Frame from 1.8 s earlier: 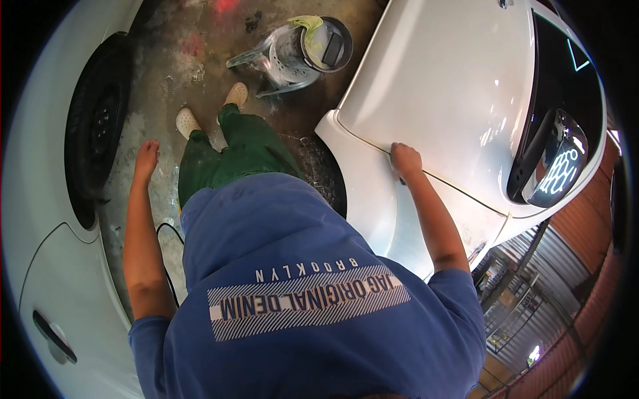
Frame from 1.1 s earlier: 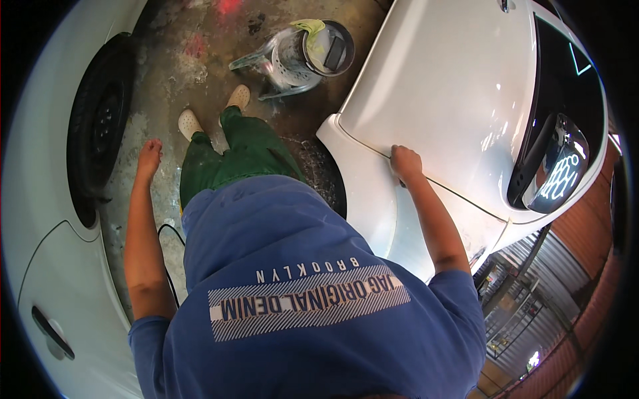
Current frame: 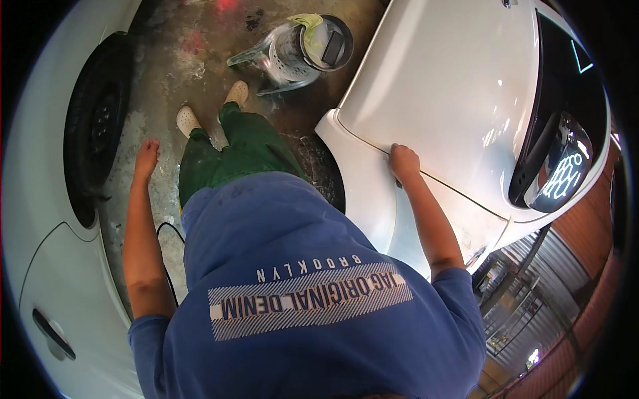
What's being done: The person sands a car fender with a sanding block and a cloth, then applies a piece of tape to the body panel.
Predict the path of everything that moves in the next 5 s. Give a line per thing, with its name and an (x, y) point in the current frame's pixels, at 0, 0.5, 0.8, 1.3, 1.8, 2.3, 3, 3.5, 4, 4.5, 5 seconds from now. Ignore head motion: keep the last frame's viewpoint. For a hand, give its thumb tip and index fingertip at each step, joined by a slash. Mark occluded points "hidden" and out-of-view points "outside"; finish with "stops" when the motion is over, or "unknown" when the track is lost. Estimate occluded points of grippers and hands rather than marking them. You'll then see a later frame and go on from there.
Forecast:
sandpaper sheet, dark with yellow backing: (398, 181) (402, 185) (403, 186) (397, 185) (364, 124) (258, 88) (223, 90) (195, 119) (189, 128) (230, 129) (330, 172)
left hand: (157, 141)/(159, 142) (158, 136)/(160, 137) (159, 134)/(160, 134) (164, 128)/(164, 127) (255, 113)/(254, 102) (261, 76)/(258, 66) (227, 77)/(230, 73) (198, 107)/(204, 99) (191, 115)/(195, 109) (244, 109)/(251, 113) (341, 164)/(339, 160)
right hand: (398, 156)/(398, 156) (401, 157)/(400, 158) (402, 159)/(402, 159) (395, 157)/(394, 157) (360, 103)/(363, 103) (309, 51)/(304, 52) (420, 144)/(414, 154) (395, 181)/(401, 167) (386, 167)/(392, 158) (405, 191)/(415, 180) (345, 192)/(351, 183)

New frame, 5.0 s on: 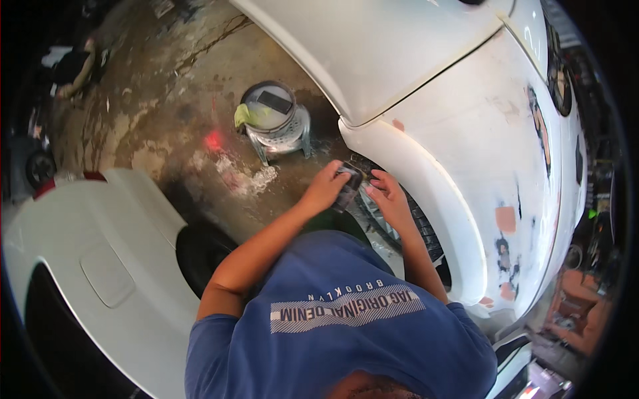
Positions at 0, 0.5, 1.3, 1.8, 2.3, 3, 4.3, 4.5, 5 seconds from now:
sandpaper sheet, dark with yellow backing: (347, 186) (375, 146) (375, 133) (374, 133) (379, 138) (375, 136) (378, 155) (386, 168) (383, 178)
left hand: (346, 174)/(346, 169) (366, 139)/(365, 127) (364, 136)/(379, 123) (364, 133)/(381, 124) (370, 136)/(384, 125) (366, 138)/(381, 125) (368, 134)/(380, 131) (378, 139)/(387, 134) (383, 147)/(390, 129)
right hand: (369, 188)/(373, 174) (380, 143)/(383, 140) (380, 129)/(384, 137) (383, 128)/(384, 134) (389, 131)/(391, 136) (383, 132)/(385, 136) (388, 143)/(390, 151) (394, 156)/(394, 162) (394, 172)/(395, 168)

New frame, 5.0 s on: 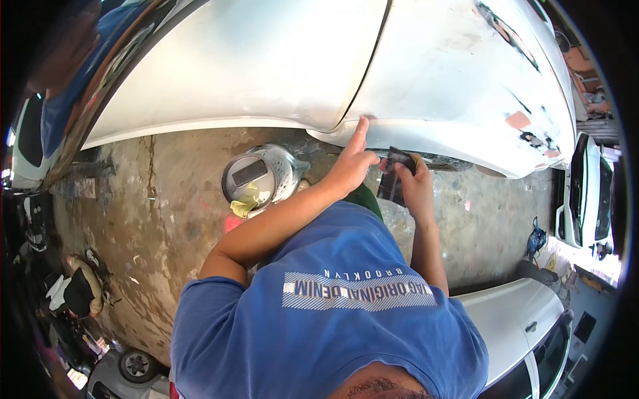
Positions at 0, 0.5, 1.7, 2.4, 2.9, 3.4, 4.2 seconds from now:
sandpaper sheet, dark with yellow backing: (395, 176) (401, 154) (379, 196) (315, 223) (299, 235) (306, 239) hidden
left hand: (373, 153)/(360, 122) (371, 144)/(351, 122) (361, 205)/(357, 192) (300, 225)/(299, 217) (299, 235)/(282, 229) (297, 228)/(299, 227) (346, 259)/(346, 256)
right hand: (400, 163)/(396, 155) (399, 142)/(395, 137) (382, 165)/(367, 168) (323, 207)/(316, 204) (293, 231)/(294, 226) (294, 218)/(297, 213) (266, 185)/(266, 184)

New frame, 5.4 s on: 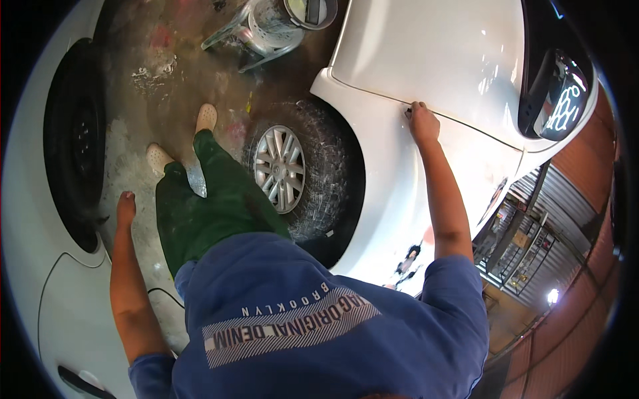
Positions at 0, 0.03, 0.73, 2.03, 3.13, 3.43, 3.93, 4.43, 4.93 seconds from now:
left hand: (132, 192)/(131, 193) (133, 189)/(133, 191) (146, 182)/(148, 184) (156, 184)/(158, 186) (155, 179)/(157, 186) (153, 179)/(155, 185) (151, 180)/(153, 183) (150, 183)/(151, 187) (149, 187)/(150, 190)

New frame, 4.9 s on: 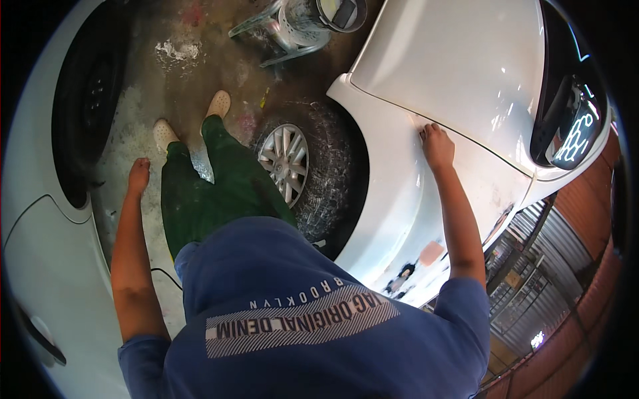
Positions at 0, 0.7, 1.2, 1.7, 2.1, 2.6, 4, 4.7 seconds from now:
sandpaper sheet, dark with yellow backing: (423, 134) (430, 122) (396, 89) (343, 49) (288, 20) outside outside outside
left hand: (147, 158)/(148, 162) (140, 154)/(141, 157) (205, 102)/(204, 89) (182, 82)/(177, 55) (269, 36)/(270, 17) outside outside outside
right hand: (426, 131)/(428, 130) (427, 119)/(430, 116) unknown

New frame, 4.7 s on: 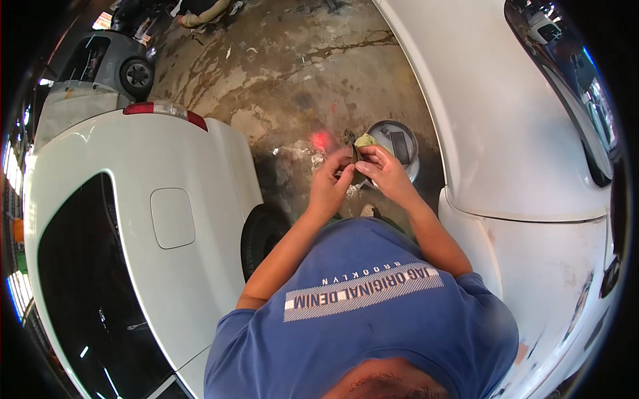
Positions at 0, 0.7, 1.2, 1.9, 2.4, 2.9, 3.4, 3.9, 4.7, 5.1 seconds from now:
sandpaper sheet, dark with yellow backing: (355, 163) (360, 149) (359, 158) (361, 160) (362, 157) (363, 158) (363, 162) (386, 155) (434, 170) (410, 155)
thin black sanding pad: hidden hidden hidden hidden hidden hidden hidden (356, 160) (382, 141) (393, 123)
left hand: (350, 166)/(353, 159) (356, 166)/(358, 159) (348, 169)/(356, 166) (359, 179)/(361, 171) (362, 181)/(361, 174) (356, 175)/(356, 178) (350, 171)/(356, 176) (335, 158)/(338, 160) (368, 128)/(370, 132) (401, 131)/(412, 146)
right hand: (361, 163)/(356, 153) (365, 177)/(371, 150) (366, 175)/(369, 152) (366, 177)/(365, 161) (367, 175)/(368, 161) (368, 180)/(364, 158) (370, 183)/(360, 161) (400, 151)/(395, 146) (453, 180)/(451, 176) (431, 166)/(429, 162)

